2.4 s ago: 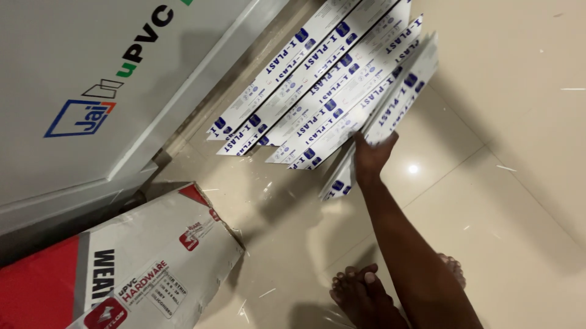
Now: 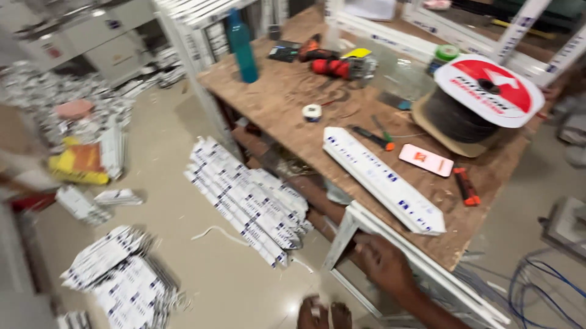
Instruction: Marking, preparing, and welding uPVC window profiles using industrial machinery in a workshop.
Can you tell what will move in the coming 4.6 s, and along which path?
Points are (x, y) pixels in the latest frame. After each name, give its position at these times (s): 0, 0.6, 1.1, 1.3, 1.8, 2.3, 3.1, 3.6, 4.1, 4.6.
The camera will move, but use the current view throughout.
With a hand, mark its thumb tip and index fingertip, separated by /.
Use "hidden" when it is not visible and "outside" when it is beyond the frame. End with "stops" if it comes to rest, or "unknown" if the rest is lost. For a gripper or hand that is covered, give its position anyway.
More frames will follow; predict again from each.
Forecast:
pair of mitred I-PLAST profiles with black gaskets: (383, 180) (383, 166) (378, 169) (376, 168) (376, 162) stops
white tape measure: (312, 112) (312, 112) (312, 112) (312, 112) (312, 112) (313, 115) (343, 118) (380, 161) (313, 127) (314, 124)
green and grey marker pen: (381, 127) (381, 127) (381, 127) (381, 127) (381, 122) (385, 119) (402, 137) (398, 190) (459, 236) (464, 235)
green pen cap: hidden (390, 134) (390, 134) (390, 134) (381, 123) (373, 113) (383, 126) stops
left hand: (319, 313)/(313, 305) (356, 167)/(361, 143) (369, 179)/(390, 158) (372, 174)/(389, 152) (338, 121)/(347, 113) (312, 111)/(320, 102) (351, 110)/(348, 104) (387, 153)/(394, 138) (319, 128)/(325, 125) (317, 125)/(321, 122)
right hand: (359, 248)/(360, 240) (456, 237)/(453, 231) (451, 224)/(455, 223) (452, 219)/(457, 218) (387, 128)/(388, 119) (384, 115)/(383, 105) (395, 125)/(402, 120) (387, 165)/(396, 166) (454, 212)/(462, 216) (459, 217)/(461, 215)

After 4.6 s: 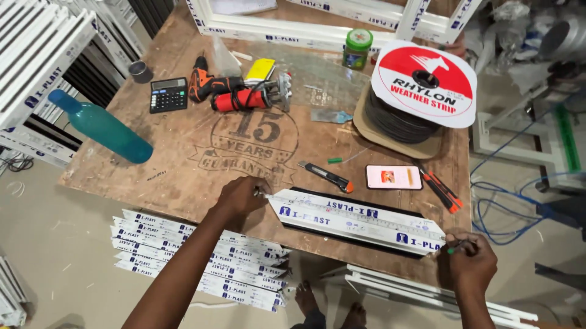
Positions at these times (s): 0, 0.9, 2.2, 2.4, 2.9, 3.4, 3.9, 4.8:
white tape measure: (257, 191) (254, 192) (254, 191) (254, 191) (257, 186) (258, 183) (272, 180) (265, 173)
green and grey marker pen: (461, 247) (447, 263) (384, 231) (384, 232) (383, 228) (383, 228) (387, 243) (406, 231)
left hand: (266, 202)/(268, 193) (265, 203)/(269, 194) (266, 202)/(269, 194) (266, 202)/(269, 195) (270, 196)/(270, 189) (273, 194)/(272, 186) (282, 187)/(289, 183) (333, 163)/(333, 160)
right hand: (455, 240)/(457, 238) (438, 235)/(439, 225) (362, 226)/(363, 222) (361, 227)/(362, 223) (362, 222)/(364, 218) (361, 222)/(363, 218) (366, 232)/(367, 227) (394, 223)/(395, 216)

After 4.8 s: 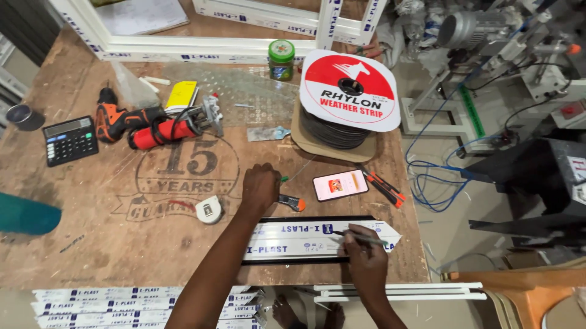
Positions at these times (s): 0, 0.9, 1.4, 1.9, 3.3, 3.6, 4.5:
pair of mitred I-PLAST profiles with black gaskets: (316, 240) (316, 240) (316, 240) (315, 243) outside outside outside
green and grey marker pen: (362, 238) (340, 197) (326, 199) (267, 193) hidden hidden hidden
green pen cap: (284, 178) (301, 198) (300, 203) (251, 201) hidden hidden hidden
left hand: (279, 183)/(278, 180) (293, 203)/(295, 195) (288, 210)/(289, 203) (237, 210)/(242, 199) (520, 256)/(519, 244) outside unknown
right hand: (349, 237)/(348, 228) (323, 201)/(325, 198) (310, 203)/(310, 204) (299, 229)/(302, 206) outside outside outside

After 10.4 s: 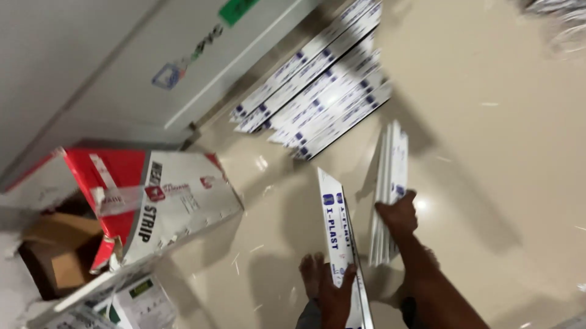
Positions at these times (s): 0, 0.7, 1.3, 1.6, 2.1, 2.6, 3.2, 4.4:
bunch of short white mitred profiles: (390, 192) (363, 132) (359, 141) stops
short I-PLAST profile with black gasket: (337, 247) (306, 232) (300, 221) (303, 214) (411, 261) outside hidden hidden
short I-PLAST profile with black gasket: (351, 251) (320, 234) (314, 222) (318, 220) (418, 248) outside hidden hidden
left hand: (352, 266)/(344, 266) (327, 248)/(310, 244) (321, 238)/(307, 240) (325, 239)/(313, 239) unknown
right hand: (375, 206)/(407, 194) (338, 147)/(360, 147) (353, 155)/(359, 158) (327, 195)/(332, 183) (394, 316)/(409, 255) outside unknown

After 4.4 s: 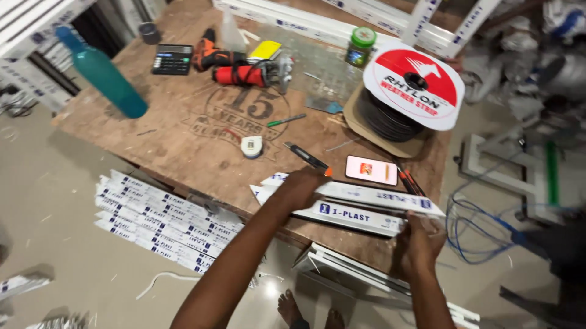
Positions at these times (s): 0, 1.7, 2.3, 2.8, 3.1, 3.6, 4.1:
left hand: (321, 197)/(329, 179) outside outside unknown
right hand: (410, 211)/(417, 211) (198, 303)/(209, 305) outside unknown

